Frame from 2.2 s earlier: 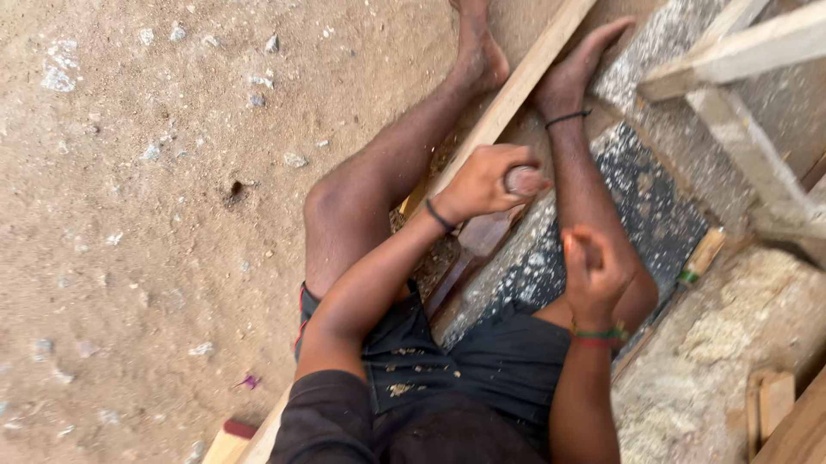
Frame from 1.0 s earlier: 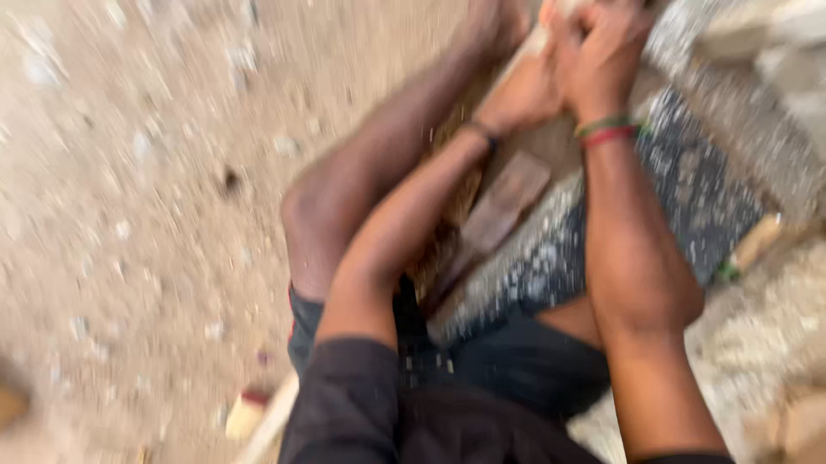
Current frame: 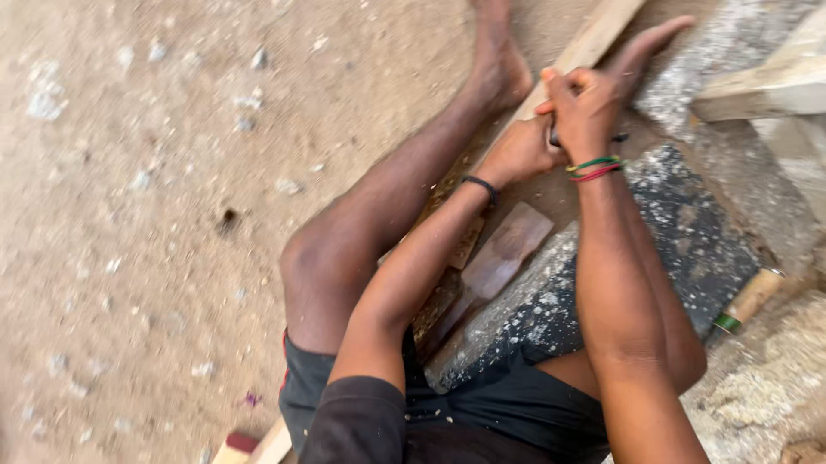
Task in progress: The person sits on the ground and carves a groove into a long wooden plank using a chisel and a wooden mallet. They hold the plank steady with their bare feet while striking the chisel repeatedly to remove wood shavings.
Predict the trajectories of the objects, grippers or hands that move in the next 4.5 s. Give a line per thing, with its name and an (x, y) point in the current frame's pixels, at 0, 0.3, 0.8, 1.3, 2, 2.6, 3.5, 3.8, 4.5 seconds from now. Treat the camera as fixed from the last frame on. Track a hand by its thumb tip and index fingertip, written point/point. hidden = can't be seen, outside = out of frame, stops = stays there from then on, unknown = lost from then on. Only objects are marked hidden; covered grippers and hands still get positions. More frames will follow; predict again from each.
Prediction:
chisel with dark brown handle: (554, 134) (554, 140) (510, 137) (554, 149) (541, 156) (543, 140) (594, 156) (619, 212) (573, 148)
long wooden plank with slot: (497, 142) (497, 142) (497, 142) (497, 142) (497, 142) (497, 142) (497, 142) (497, 142) (457, 205)
left hand: (567, 154)/(555, 129) (561, 156)/(551, 134) (538, 140)/(544, 114) (562, 160)/(554, 143) (551, 168)/(537, 162) (549, 157)/(538, 149) (613, 178)/(593, 147) (680, 253)/(662, 206) (315, 379)/(276, 357)
right hand: (546, 69)/(551, 94) (572, 76)/(566, 89) (522, 51)/(538, 76) (565, 85)/(563, 105) (547, 99)/(549, 120) (544, 73)/(550, 94) (627, 66)/(622, 89) (651, 255)/(656, 199) (518, 176)/(504, 174)

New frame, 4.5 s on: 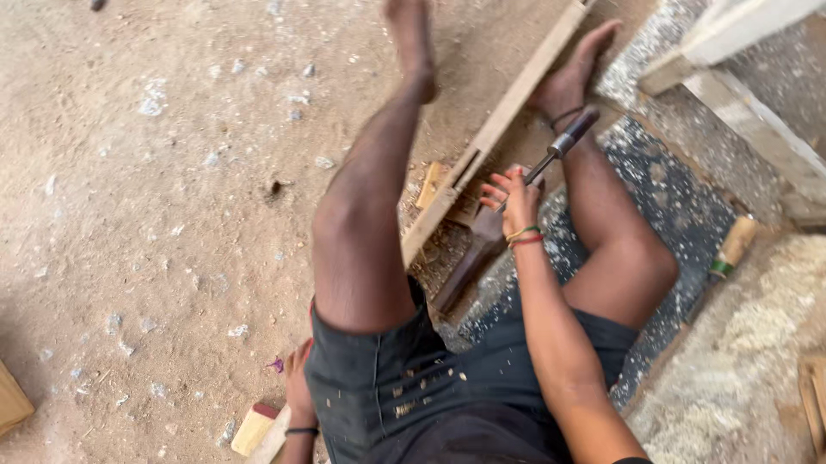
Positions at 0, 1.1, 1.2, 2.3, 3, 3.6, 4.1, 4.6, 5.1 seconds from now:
chisel with dark brown handle: (560, 146) (534, 158) (535, 161) (491, 125) (482, 151) (529, 122) (517, 128) (490, 146) (553, 100)
long wooden plank with slot: (462, 174) (427, 185) (426, 186) (451, 210) (429, 201) (426, 185) (437, 187) (436, 185) (421, 156)
left hand: (324, 345)/(291, 316) (374, 36)/(346, 13) (373, 35)/(345, 12) (374, 50)/(354, 42) (363, 36)/(346, 39) (342, 255)/(334, 255) (353, 288)/(343, 289) (377, 94)/(364, 98) (382, 44)/(368, 51)
right hand: (515, 168)/(504, 173) (515, 216)/(506, 223) (516, 218)/(507, 226) (511, 180)/(516, 179) (506, 199)/(514, 196) (531, 180)/(540, 187) (530, 179)/(542, 186) (514, 198)/(522, 199) (530, 151)/(525, 160)

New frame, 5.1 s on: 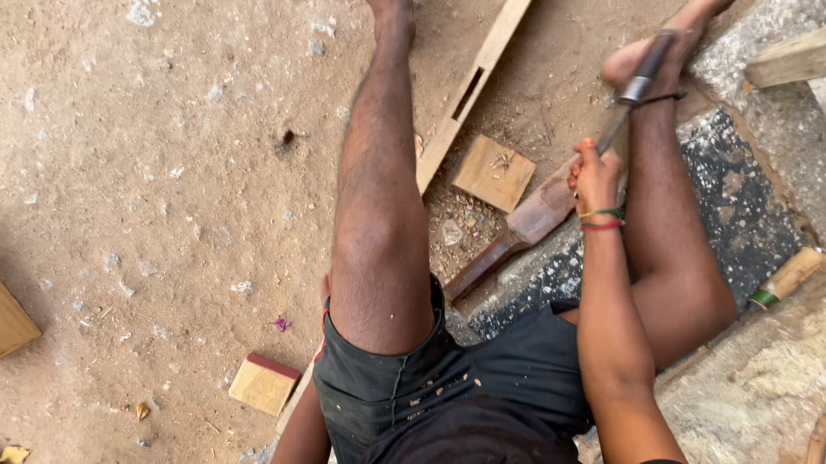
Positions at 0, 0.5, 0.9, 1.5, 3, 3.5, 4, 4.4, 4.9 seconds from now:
chisel with dark brown handle: (632, 93) (563, 99) (563, 99) (563, 99) (563, 99) (563, 99) (588, 118) (668, 137) (679, 211)
long wooden plank with slot: (452, 121) (456, 136) (453, 149) (485, 199) hidden hidden hidden (476, 220) (466, 227)
left hand: outside/(396, 1) outside outside outside unknown
right hand: (587, 142)/(577, 151) (545, 141)/(575, 106) (482, 102)/(466, 84) (525, 155)/(504, 147) (551, 159)/(562, 166) (558, 124)/(558, 124) (585, 130)/(577, 134) (638, 154)/(629, 168) (632, 191)/(615, 199)

